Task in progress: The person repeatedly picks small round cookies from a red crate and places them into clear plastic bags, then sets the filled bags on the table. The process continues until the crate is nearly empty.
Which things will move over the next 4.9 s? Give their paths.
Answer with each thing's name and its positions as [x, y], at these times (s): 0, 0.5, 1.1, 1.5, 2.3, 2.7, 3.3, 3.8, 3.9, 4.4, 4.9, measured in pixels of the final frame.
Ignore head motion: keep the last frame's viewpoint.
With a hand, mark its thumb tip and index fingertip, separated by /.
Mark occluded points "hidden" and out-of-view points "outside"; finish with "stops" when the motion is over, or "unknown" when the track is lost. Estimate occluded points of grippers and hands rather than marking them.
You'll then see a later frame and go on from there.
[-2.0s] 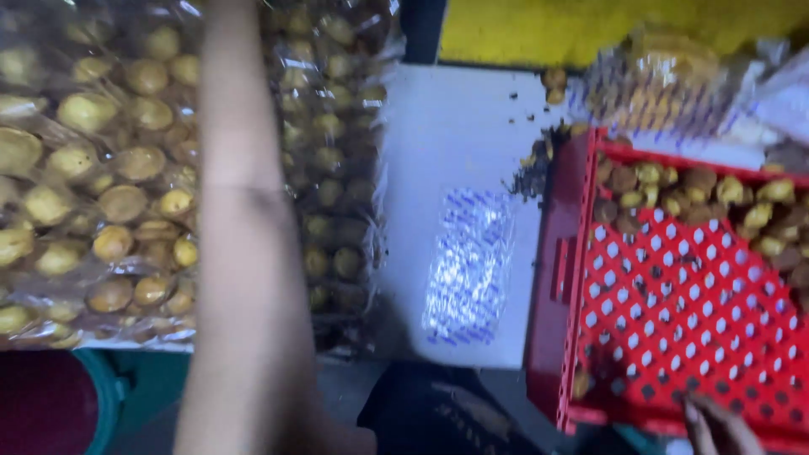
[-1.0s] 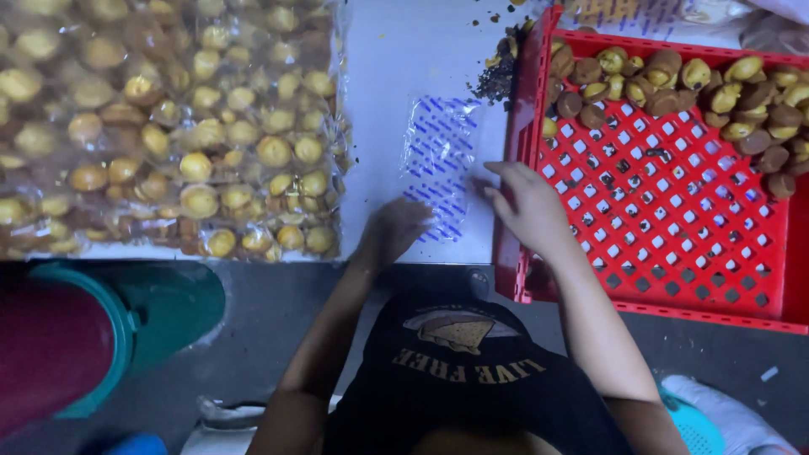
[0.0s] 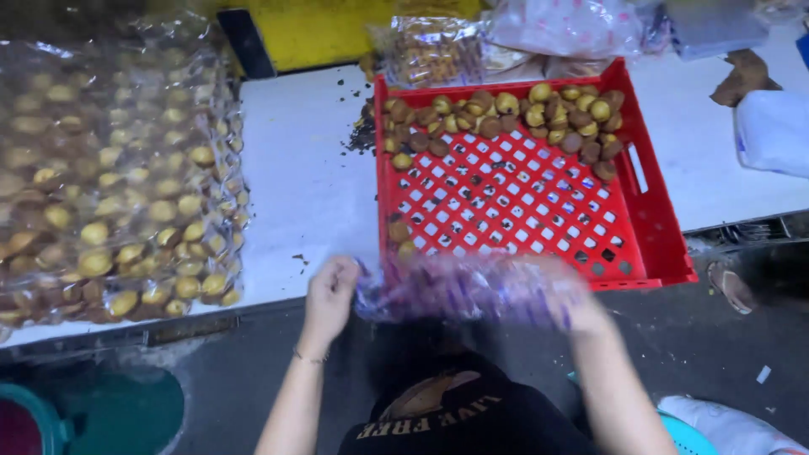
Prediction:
blue-printed plastic bag: [461, 288] outside [439, 66] stops
small clear plastic bag: [531, 288] [718, 251] [702, 181] [535, 270] [386, 273] [425, 298] [427, 334] [431, 339] [432, 334] [449, 286] [447, 254]
handful of small round cookies: [401, 238] [401, 238] [401, 238] [401, 238] [401, 238] [401, 238] [403, 247] [406, 230] [400, 230] [443, 140] [467, 238]
left hand: [354, 263]/[361, 272] outside [653, 135]/[658, 96] [515, 250]/[520, 234] [359, 327]/[348, 288] [435, 308]/[440, 305] [403, 365]/[406, 348] [405, 376]/[410, 353] [403, 369]/[413, 348] [422, 306]/[425, 286] [459, 232]/[464, 216]
right hand: [551, 265]/[561, 235] [735, 241]/[730, 231] [730, 165]/[716, 168] [537, 267]/[524, 251] [439, 247]/[428, 256] [447, 324]/[446, 282] [417, 256]/[403, 264] [412, 243]/[406, 224] [399, 250]/[393, 229] [428, 150]/[445, 123] [478, 253]/[454, 223]

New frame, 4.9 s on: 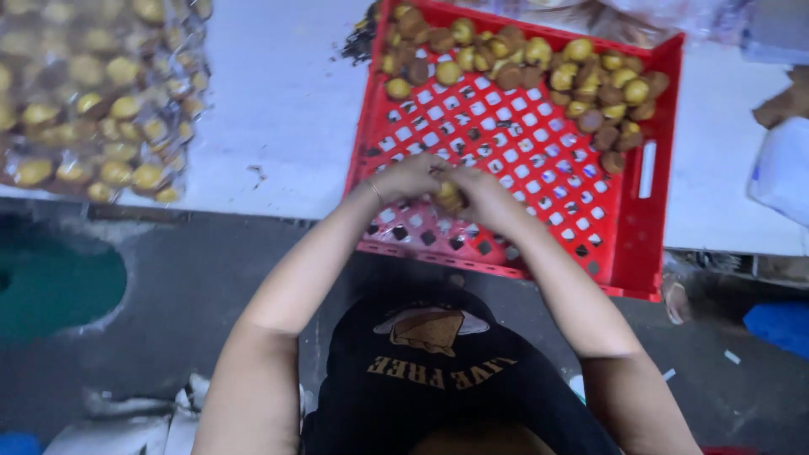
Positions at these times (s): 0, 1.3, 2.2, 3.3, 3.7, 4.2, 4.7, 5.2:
red plastic crate: [512, 152] [512, 152] [512, 152] [512, 152] [512, 152] [512, 152] [512, 152] [471, 143]
small clear plastic bag: [423, 209] [565, 143] [345, 65] hidden hidden hidden hidden hidden
handful of small round cookies: [449, 196] [547, 152] [356, 75] hidden hidden hidden hidden hidden
handful of small round cookies: [611, 150] [605, 109] [330, 74] hidden hidden hidden hidden hidden
left hand: [442, 188]/[453, 171] [547, 157]/[563, 117] [336, 79]/[324, 57] outside [303, 190]/[312, 186] [336, 274]/[347, 273] [502, 270]/[526, 251] [657, 184]/[638, 152]
right hand: [456, 215]/[440, 177] [599, 120]/[606, 99] [442, 87]/[435, 74] [453, 201]/[456, 190] [450, 270]/[456, 243] [458, 264]/[461, 250] [723, 294]/[757, 283] [687, 252]/[686, 244]

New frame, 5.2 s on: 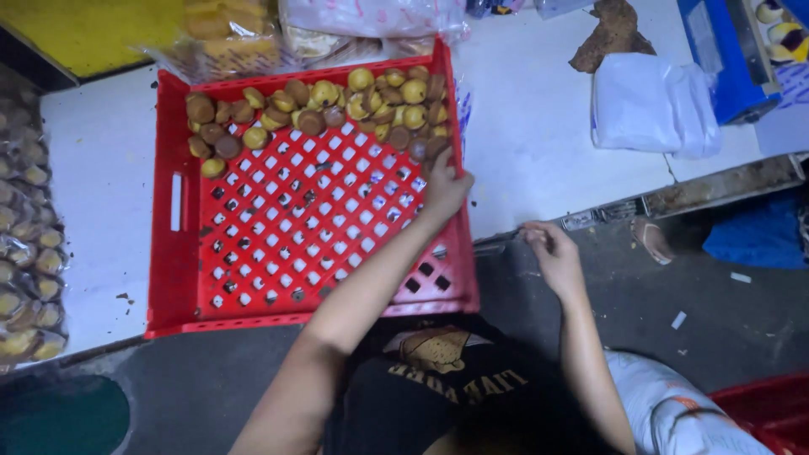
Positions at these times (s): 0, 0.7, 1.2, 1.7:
bunch of blue-printed plastic bags: [464, 111] [509, 144] [554, 136] [563, 134]
left hand: [472, 178]/[453, 151] [455, 162]/[445, 132] [475, 164]/[464, 130] [528, 161]/[536, 158]
right hand: [524, 233]/[523, 224] [526, 134]/[535, 133] [568, 143]/[581, 124] [575, 178]/[581, 171]

